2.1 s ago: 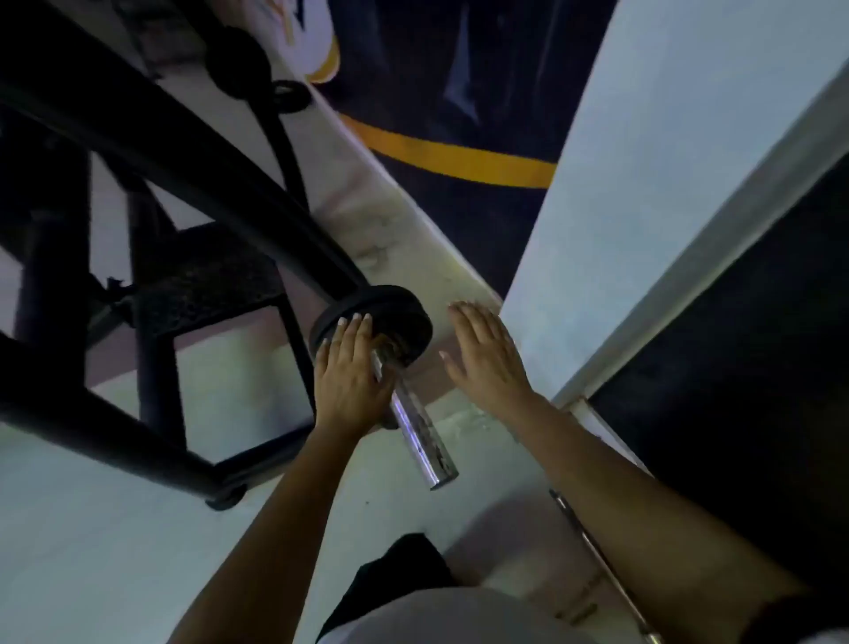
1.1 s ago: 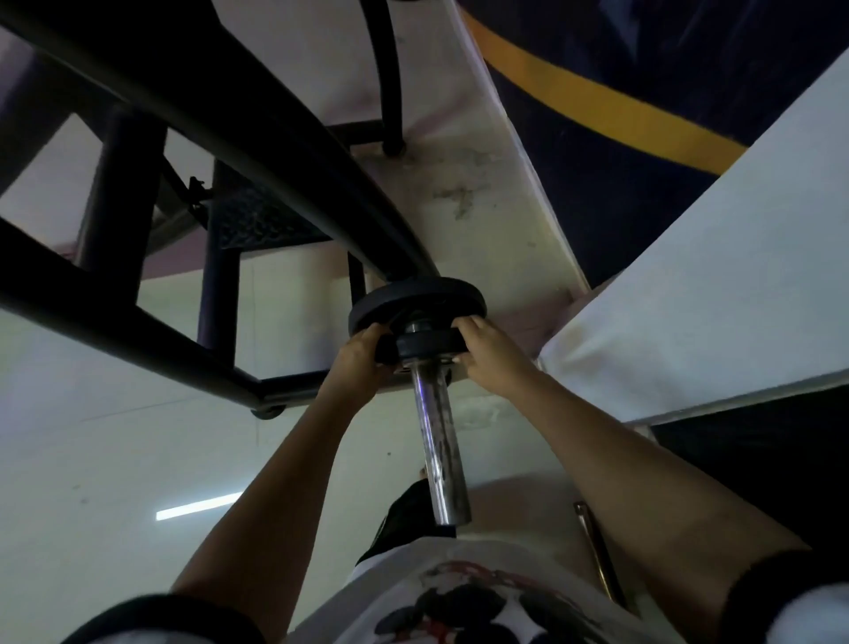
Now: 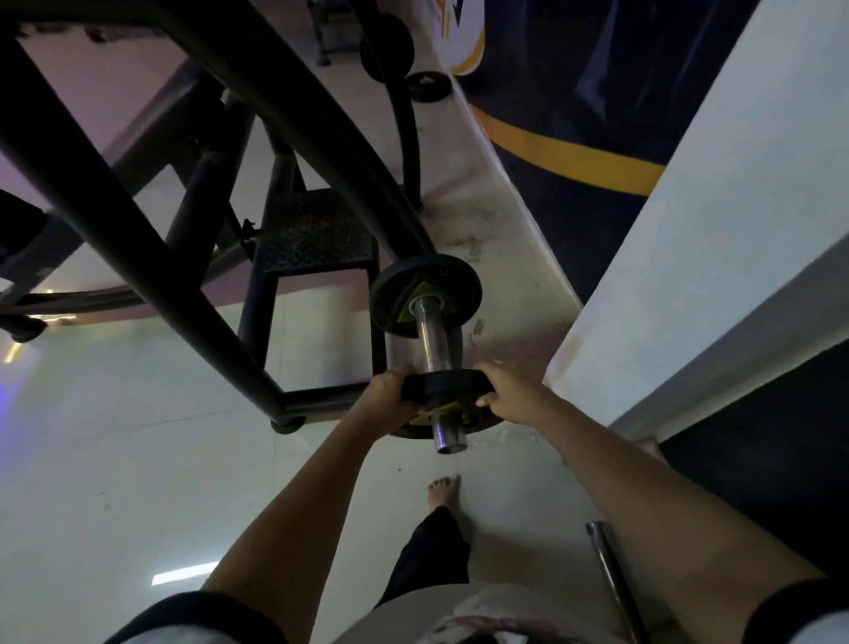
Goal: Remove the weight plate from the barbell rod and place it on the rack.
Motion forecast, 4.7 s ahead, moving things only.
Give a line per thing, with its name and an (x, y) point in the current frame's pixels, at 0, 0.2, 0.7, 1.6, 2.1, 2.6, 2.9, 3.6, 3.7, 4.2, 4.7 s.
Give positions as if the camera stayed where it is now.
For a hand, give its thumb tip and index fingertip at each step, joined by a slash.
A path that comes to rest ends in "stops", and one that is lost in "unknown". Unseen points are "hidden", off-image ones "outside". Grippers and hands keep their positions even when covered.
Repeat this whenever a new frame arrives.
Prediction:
black weight plate with yellow triangle: (444, 404) (453, 468) (146, 504) outside outside outside outside outside stops
left hand: (421, 404)/(424, 383) (425, 470)/(424, 434) (1, 570)/outside unknown
right hand: (479, 398)/(472, 374) (482, 456)/(473, 427) (122, 499)/(94, 432) unknown

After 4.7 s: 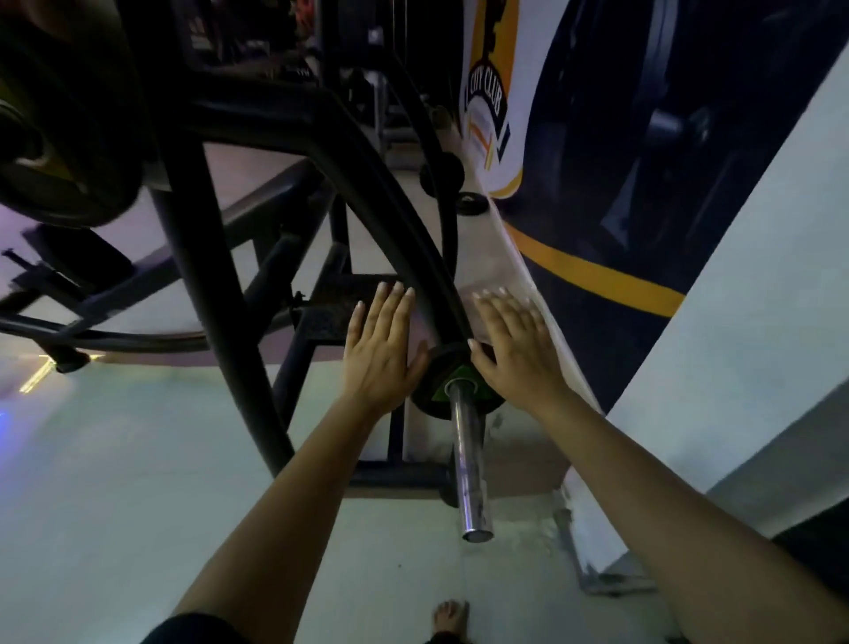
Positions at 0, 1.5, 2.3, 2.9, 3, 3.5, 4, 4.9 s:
black weight plate with green triangle: (458, 382) (483, 527) outside hidden hidden hidden outside outside
left hand: (427, 342)/(406, 291) (463, 518)/(461, 487) outside unknown
right hand: (473, 343)/(480, 297) (510, 519)/(503, 496) outside unknown

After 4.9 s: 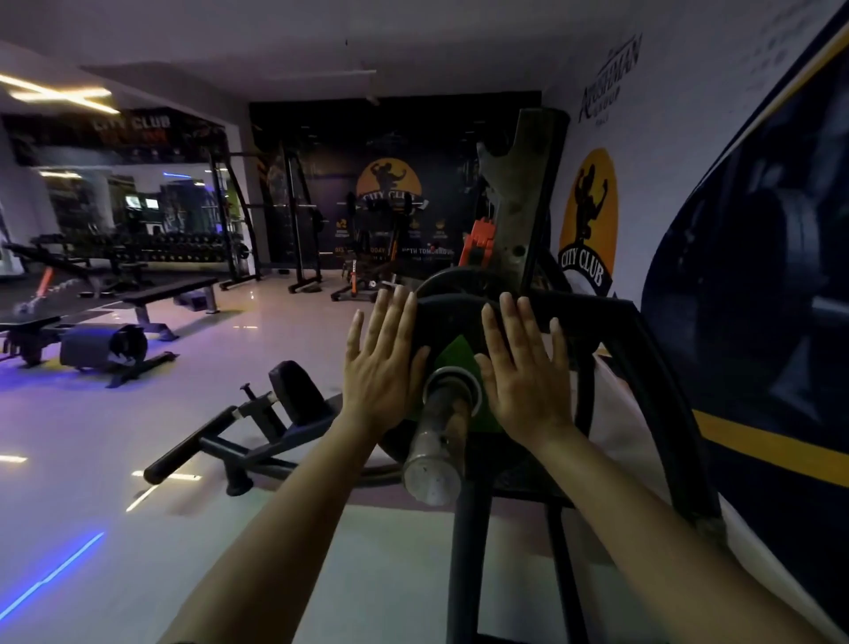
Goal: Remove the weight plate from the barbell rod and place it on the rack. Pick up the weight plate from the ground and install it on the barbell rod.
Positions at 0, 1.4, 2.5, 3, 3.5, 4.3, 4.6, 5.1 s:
black weight plate with green triangle: (452, 389) (462, 330) (455, 341) (455, 341) hidden hidden hidden hidden
left hand: (419, 344)/(404, 298) (443, 307)/(434, 273) outside unknown
right hand: (481, 352)/(494, 305) (488, 314)/(499, 280) outside outside outside outside outside outside

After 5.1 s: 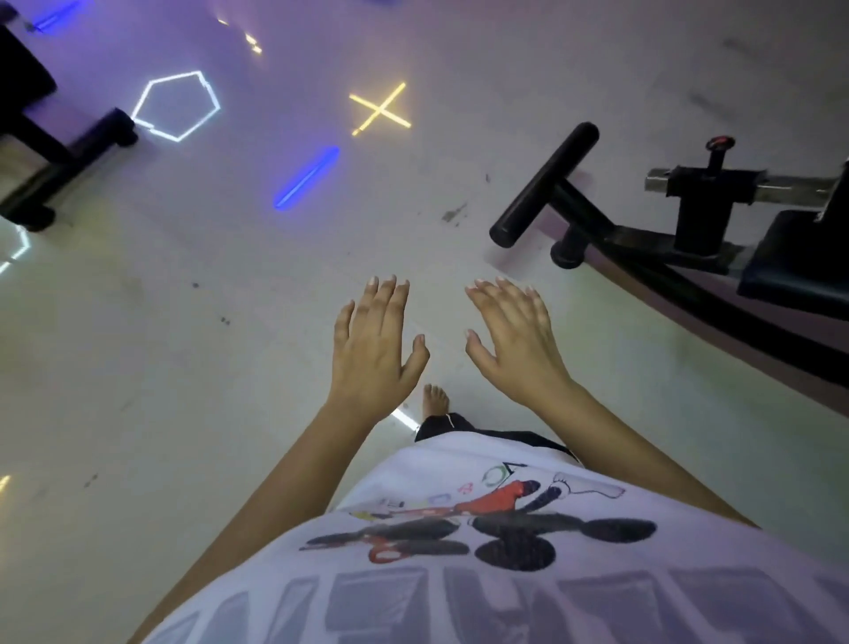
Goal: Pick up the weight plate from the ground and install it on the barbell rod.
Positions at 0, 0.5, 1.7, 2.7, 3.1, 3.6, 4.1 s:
left hand: (416, 335)/(399, 287) (388, 100)/(380, 74) outside outside outside outside outside
right hand: (475, 332)/(473, 289) (440, 115)/(436, 93) outside outside outside outside outside

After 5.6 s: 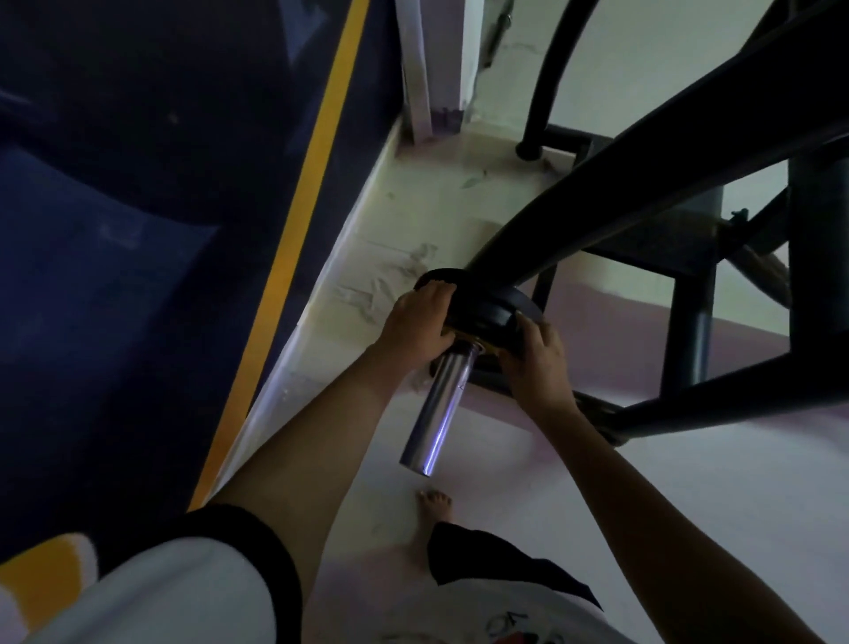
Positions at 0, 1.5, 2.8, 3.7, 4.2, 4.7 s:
black weight plate with yellow triangle: (478, 328) outside hidden hidden hidden hidden
left hand: (452, 330)/(449, 281) outside unknown
right hand: (505, 351)/(520, 315) outside unknown

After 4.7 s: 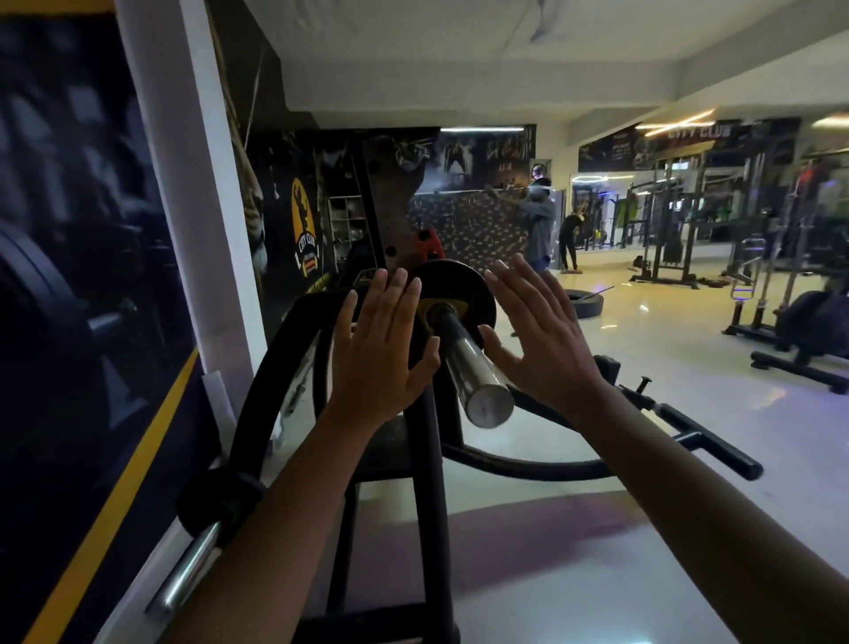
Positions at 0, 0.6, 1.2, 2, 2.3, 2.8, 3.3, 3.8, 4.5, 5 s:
black weight plate with green triangle: (220, 505) (220, 505) (220, 505) (220, 505) (226, 493) (205, 516) outside outside (380, 622) (515, 403)
left hand: (432, 330)/(410, 278) (284, 562)/(253, 476) (198, 500)/(184, 458) (206, 488)/(204, 456) (204, 502)/(212, 482) (175, 530)/(189, 512) outside/(96, 639) outside (316, 602)/(330, 509) (470, 374)/(467, 322)
right hand: (481, 317)/(492, 269) (365, 544)/(381, 463) (250, 484)/(261, 443) (243, 475)/(257, 455) (239, 496)/(251, 484) (227, 513)/(234, 504) (162, 632)/(170, 609) outside (451, 554)/(460, 468) (542, 342)/(534, 298)

